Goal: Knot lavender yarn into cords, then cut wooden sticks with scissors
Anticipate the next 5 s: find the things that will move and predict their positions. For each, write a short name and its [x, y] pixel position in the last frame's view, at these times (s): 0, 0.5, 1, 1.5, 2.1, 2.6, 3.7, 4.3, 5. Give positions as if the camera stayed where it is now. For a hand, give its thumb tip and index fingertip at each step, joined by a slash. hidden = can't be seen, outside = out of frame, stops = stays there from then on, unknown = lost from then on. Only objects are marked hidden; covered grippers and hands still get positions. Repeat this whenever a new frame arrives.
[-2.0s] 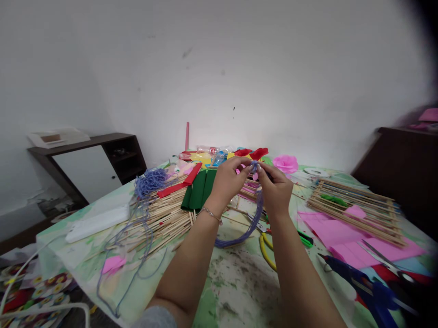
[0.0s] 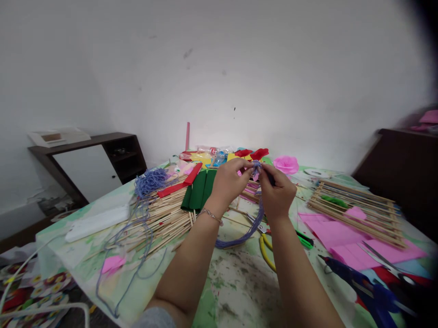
left hand: [252, 169]/[255, 168] [250, 169]/[254, 167] [246, 170]/[250, 163] [254, 174]/[256, 169] [257, 168]/[265, 165] [267, 174]/[269, 166] [265, 174]/[258, 176] [259, 167]/[257, 167] [261, 164]/[255, 172]
right hand: [261, 171]/[260, 164] [259, 171]/[254, 165] [253, 173]/[252, 168] [260, 179]/[256, 172] [267, 169]/[265, 166] [263, 173]/[261, 167] [264, 167]/[264, 163] stops

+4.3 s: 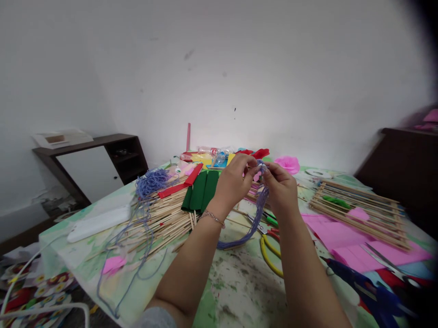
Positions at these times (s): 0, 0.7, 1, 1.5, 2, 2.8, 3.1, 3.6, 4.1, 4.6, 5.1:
bundle of long lavender yarn strands: [254, 227] [253, 228] [253, 228] [255, 229] [258, 222] [260, 223] [261, 223] [267, 223] [266, 223] [268, 223] [281, 226]
left hand: [258, 168]/[256, 167] [261, 164]/[255, 173] [260, 162]/[258, 168] [258, 161]/[256, 172] [264, 167]/[255, 173] [253, 160]/[247, 179] [245, 156]/[245, 175] [276, 181]/[270, 187] [276, 180]/[264, 193] [275, 171]/[266, 189] [295, 186]/[288, 185]
right hand: [261, 169]/[261, 163] [265, 170]/[263, 164] [260, 173]/[260, 163] [266, 172]/[264, 164] [263, 173]/[262, 165] [265, 175]/[261, 177] [272, 174]/[268, 180] [279, 172]/[280, 185] [284, 165]/[287, 181] [297, 167]/[307, 182] [309, 166]/[320, 180]

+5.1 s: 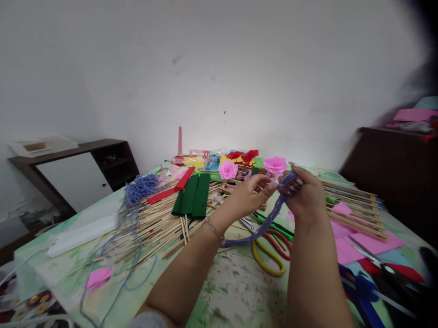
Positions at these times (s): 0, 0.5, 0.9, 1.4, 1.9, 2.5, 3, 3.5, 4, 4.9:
bundle of long lavender yarn strands: [266, 224] [262, 225] [261, 225] [261, 225] [257, 232] [265, 227] [258, 227] [251, 231] [239, 234] [248, 233]
left hand: [277, 185]/[273, 185] [277, 186]/[268, 202] [279, 187]/[270, 204] [276, 180]/[267, 198] [280, 195]/[271, 210] [257, 172]/[253, 191] [227, 163]/[226, 176] [231, 160]/[231, 173] [244, 168]/[248, 177] [261, 177]/[265, 179]
right hand: [290, 165]/[300, 178] [286, 163]/[296, 179] [288, 160]/[295, 176] [285, 158]/[290, 179] [293, 158]/[293, 179] [274, 166]/[278, 180] [248, 174]/[257, 191] [238, 197]/[244, 212] [243, 189]/[239, 185] [262, 166]/[259, 166]

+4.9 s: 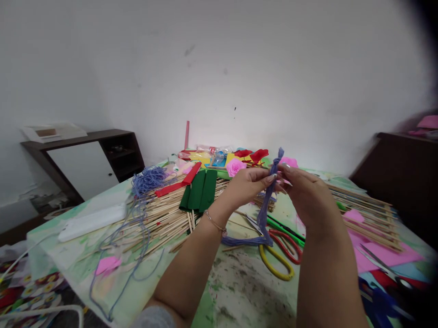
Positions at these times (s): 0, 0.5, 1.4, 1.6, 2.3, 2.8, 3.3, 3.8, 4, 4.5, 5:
left hand: [281, 178]/[284, 181] [277, 177]/[284, 181] [275, 178]/[276, 174] [274, 177]/[276, 173] [270, 177]/[270, 177] [272, 175]/[271, 176] [279, 177]/[282, 174] [292, 188]/[285, 186] [294, 188]/[291, 177] [292, 185]/[286, 180] [296, 193]/[288, 189]
right hand: [283, 167]/[278, 166] [283, 173]/[281, 169] [280, 174]/[279, 170] [279, 174]/[277, 170] [279, 174]/[279, 171] [278, 175]/[276, 169] [278, 173]/[277, 170] [288, 167]/[279, 171] [287, 167]/[279, 169] [292, 164]/[279, 165] [282, 176]/[281, 170]

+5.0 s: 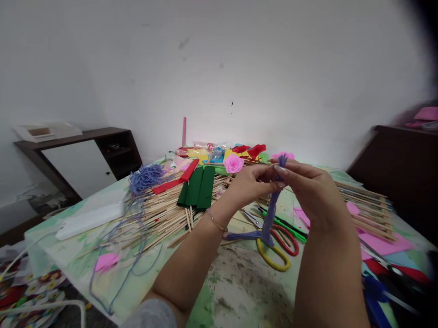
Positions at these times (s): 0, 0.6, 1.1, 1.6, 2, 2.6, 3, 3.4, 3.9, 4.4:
bundle of long lavender yarn strands: [265, 233] [267, 228] [434, 199] outside outside [290, 308] [297, 314] [299, 318] [300, 322] [301, 324]
left hand: [290, 186]/[283, 182] [293, 180]/[292, 188] outside unknown
right hand: [277, 169]/[276, 163] [308, 154]/[303, 156] unknown

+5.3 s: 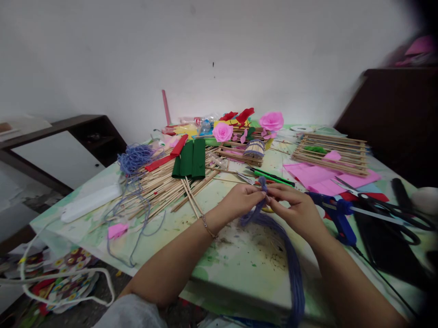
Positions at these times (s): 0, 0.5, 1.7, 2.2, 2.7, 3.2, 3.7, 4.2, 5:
bundle of long lavender yarn strands: [285, 239] [287, 241] [266, 225] [279, 228] [239, 236] [235, 226] [230, 220] [233, 218] [238, 220]
left hand: [267, 193]/[268, 204] [266, 191]/[269, 200] [201, 143]/[203, 143] [185, 143]/[189, 144] [229, 152]/[232, 153] [274, 131]/[278, 129] [264, 132]/[268, 133] [263, 133]/[264, 134] [266, 135]/[266, 139]
right hand: [268, 197]/[261, 193] [267, 196]/[263, 186] [259, 220]/[260, 221] unknown

